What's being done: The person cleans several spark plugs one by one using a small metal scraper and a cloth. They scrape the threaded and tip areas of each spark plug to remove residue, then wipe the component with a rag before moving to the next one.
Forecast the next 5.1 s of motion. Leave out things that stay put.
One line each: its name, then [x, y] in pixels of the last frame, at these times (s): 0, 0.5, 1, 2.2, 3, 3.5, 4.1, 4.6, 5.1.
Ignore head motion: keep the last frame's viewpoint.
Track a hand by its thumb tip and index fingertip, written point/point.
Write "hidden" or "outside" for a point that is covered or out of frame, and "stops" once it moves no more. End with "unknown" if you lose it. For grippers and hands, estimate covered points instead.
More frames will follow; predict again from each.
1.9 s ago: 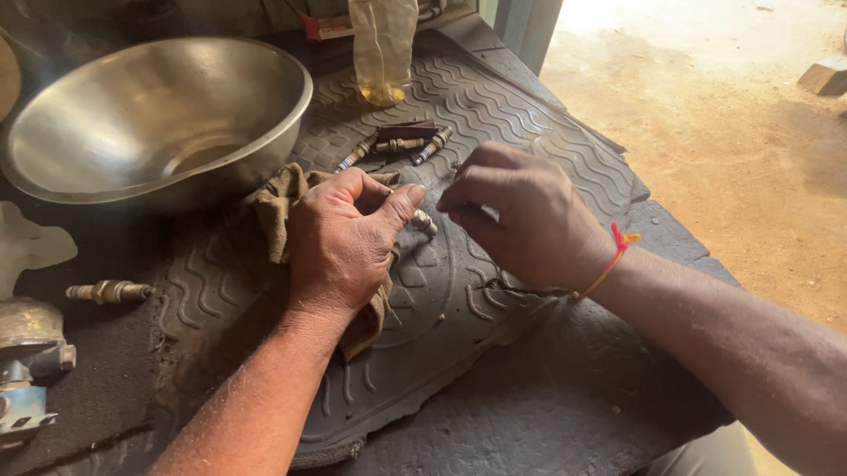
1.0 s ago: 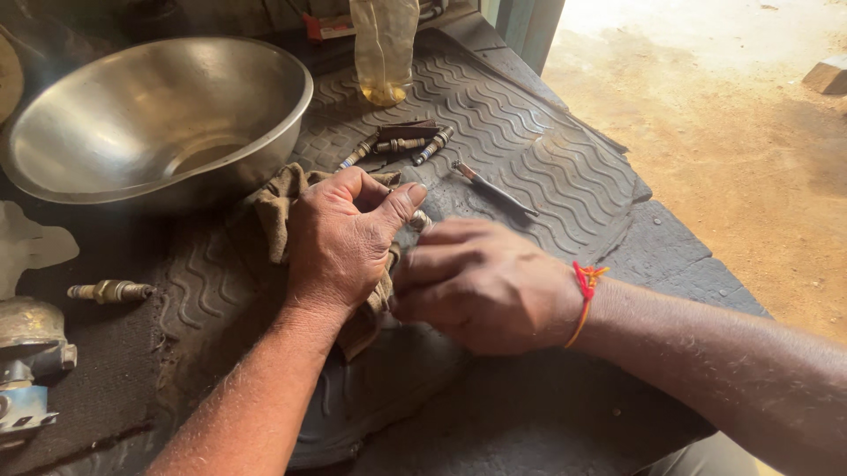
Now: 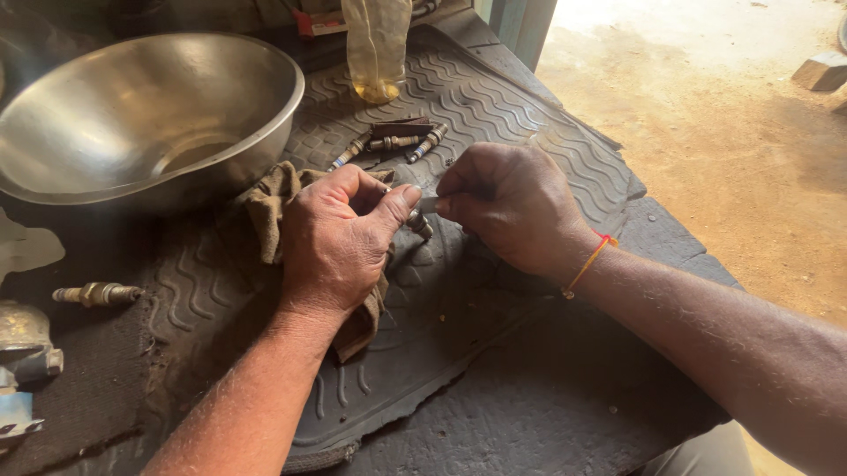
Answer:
small flat metal scraper: [430, 205] [436, 201] [428, 205] [430, 212] [431, 211] [432, 211] [430, 210] [474, 179] [518, 149]
left hand: [415, 188]/[397, 206] [414, 188]/[399, 203] [412, 195]/[408, 192] [420, 198]/[403, 196] [424, 198]/[408, 200] [422, 193]/[411, 187] [422, 191]/[406, 197] [421, 188]/[401, 189] [407, 189]/[392, 193]
right hand: [444, 207]/[450, 194] [439, 201]/[446, 181] [437, 206]/[440, 195] [439, 210]/[437, 195] [442, 208]/[438, 195] [442, 206]/[440, 192] [443, 209]/[437, 199] [436, 212]/[436, 202] [489, 140]/[476, 131]

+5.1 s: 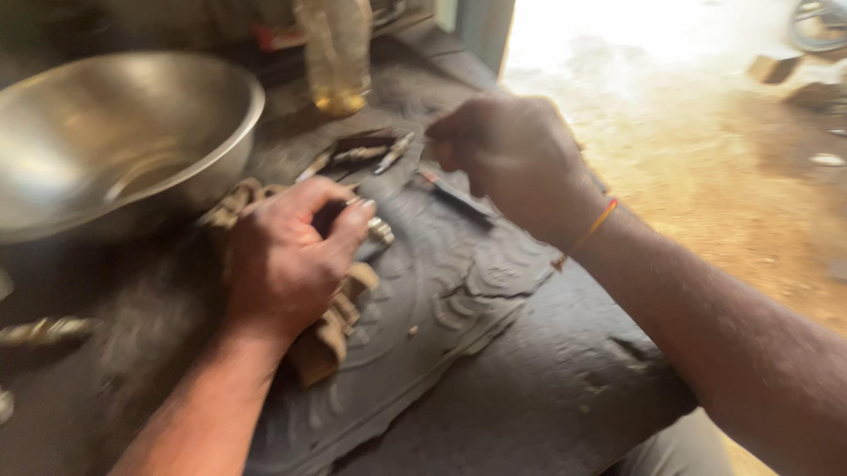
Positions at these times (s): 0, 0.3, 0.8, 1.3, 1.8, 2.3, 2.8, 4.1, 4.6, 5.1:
small flat metal scraper: [476, 157] [500, 139] hidden hidden hidden hidden hidden hidden hidden hidden
left hand: [362, 205]/[348, 209] [359, 207]/[348, 209] [359, 201]/[352, 204] [364, 206]/[353, 214] [365, 204]/[356, 206] [367, 201]/[351, 207] [358, 203]/[363, 189] [384, 193]/[368, 207] [391, 190]/[371, 209] [390, 192]/[375, 196]
right hand: [443, 151]/[430, 142] [524, 138]/[511, 145] [604, 205]/[575, 209] [420, 177]/[419, 172] [411, 224]/[407, 212] [410, 231]/[398, 221] [412, 226]/[400, 211] [416, 211]/[411, 199] [419, 215]/[419, 204] [423, 224]/[415, 214]

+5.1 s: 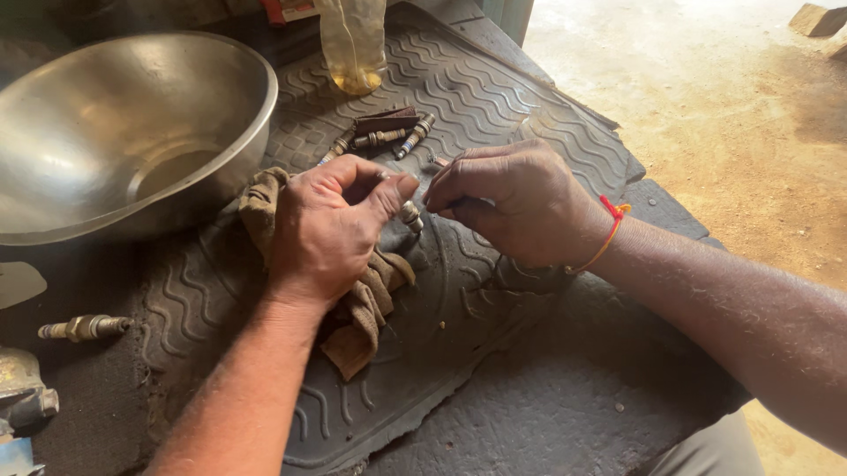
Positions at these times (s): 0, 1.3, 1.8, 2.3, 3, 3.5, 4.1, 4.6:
right hand: [447, 215]/[438, 204] [437, 210]/[438, 193] [439, 218]/[427, 206] [440, 218]/[432, 206] [441, 210]/[434, 198] [444, 213]/[432, 202] [440, 222]/[428, 216] [461, 205]/[456, 190]

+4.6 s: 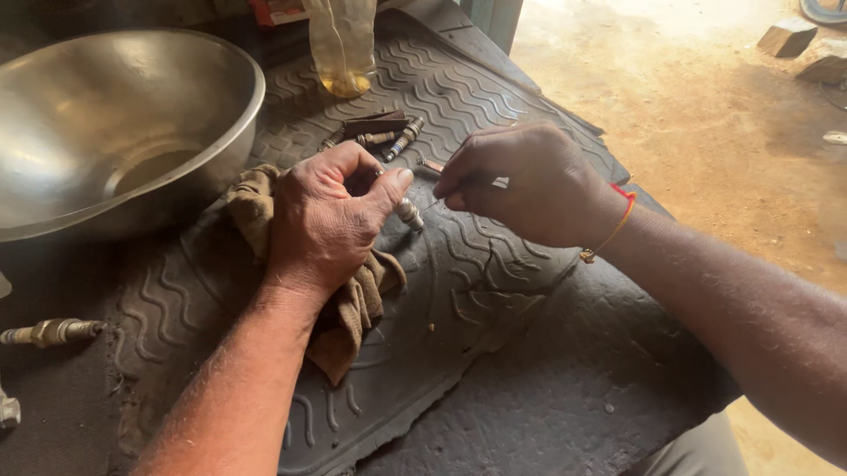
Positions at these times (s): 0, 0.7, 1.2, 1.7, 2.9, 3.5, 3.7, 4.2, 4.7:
left hand: [407, 173]/[388, 193] [418, 169]/[388, 193] [421, 163]/[375, 196] [417, 160]/[371, 205] [412, 171]/[406, 174] stops
right hand: [451, 205]/[446, 190] [446, 213]/[438, 201] [441, 227]/[430, 215] [434, 205]/[433, 188] [448, 209]/[439, 196] [452, 208]/[441, 195] stops

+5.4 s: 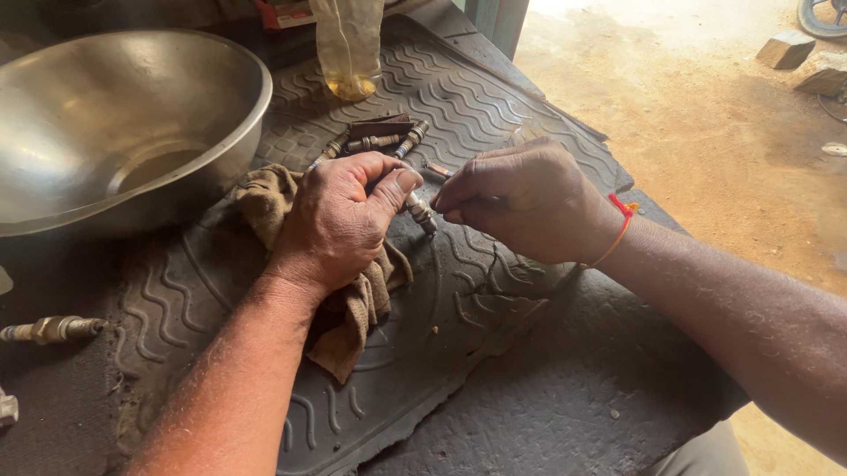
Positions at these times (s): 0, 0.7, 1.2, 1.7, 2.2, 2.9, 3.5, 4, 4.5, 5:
left hand: [416, 173]/[412, 181] [430, 173]/[398, 202] [429, 179]/[407, 192] [428, 182]/[410, 192] [431, 184]/[407, 198] [420, 173]/[399, 198] [422, 177]/[402, 197] [426, 181]/[405, 201] [427, 179]/[394, 205] [427, 178]/[397, 204]
right hand: [454, 219]/[443, 206] [446, 237]/[441, 230] [457, 212]/[456, 194] [458, 210]/[454, 197] [450, 215]/[442, 202] [409, 316]/[385, 310] [473, 200]/[467, 189] [455, 216]/[445, 207] [433, 239]/[422, 235] [455, 213]/[444, 205]

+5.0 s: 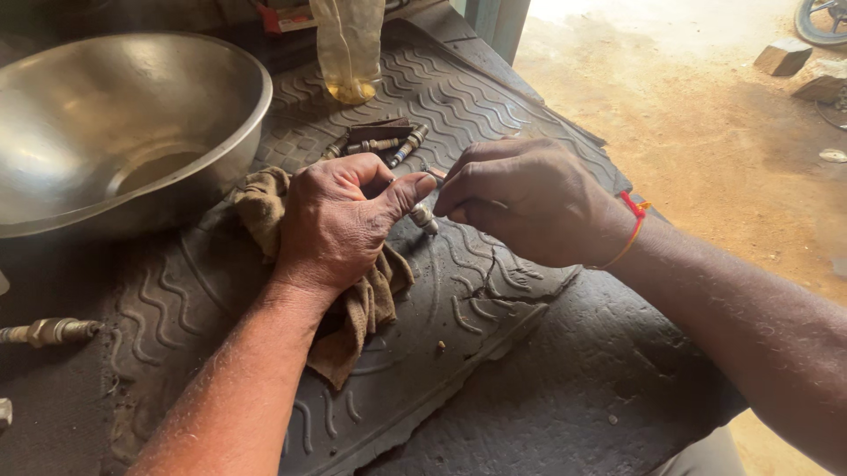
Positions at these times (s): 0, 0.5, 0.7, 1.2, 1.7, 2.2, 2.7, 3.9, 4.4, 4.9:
spark plug with white insulator: [420, 214] [419, 215] [420, 213] [417, 205] [418, 204] [422, 209] [419, 208] [399, 204] [405, 211] [404, 214]
thin metal pick: hidden hidden hidden hidden hidden hidden hidden [450, 187] [426, 228] hidden
left hand: [429, 181]/[399, 206] [430, 179]/[392, 211] [431, 178]/[388, 214] [425, 173]/[388, 200] [419, 187]/[417, 186] [426, 180]/[406, 192] [423, 179]/[403, 188] [391, 176]/[402, 157] [411, 183]/[396, 174] [407, 180]/[399, 173]
right hand: [457, 217]/[446, 209] [449, 234]/[441, 223] [447, 238]/[436, 228] [436, 242]/[425, 233] [441, 230]/[431, 221] [473, 189]/[465, 179] [441, 296]/[439, 285] [466, 187]/[459, 179] [441, 229]/[436, 220] [439, 236]/[429, 226]

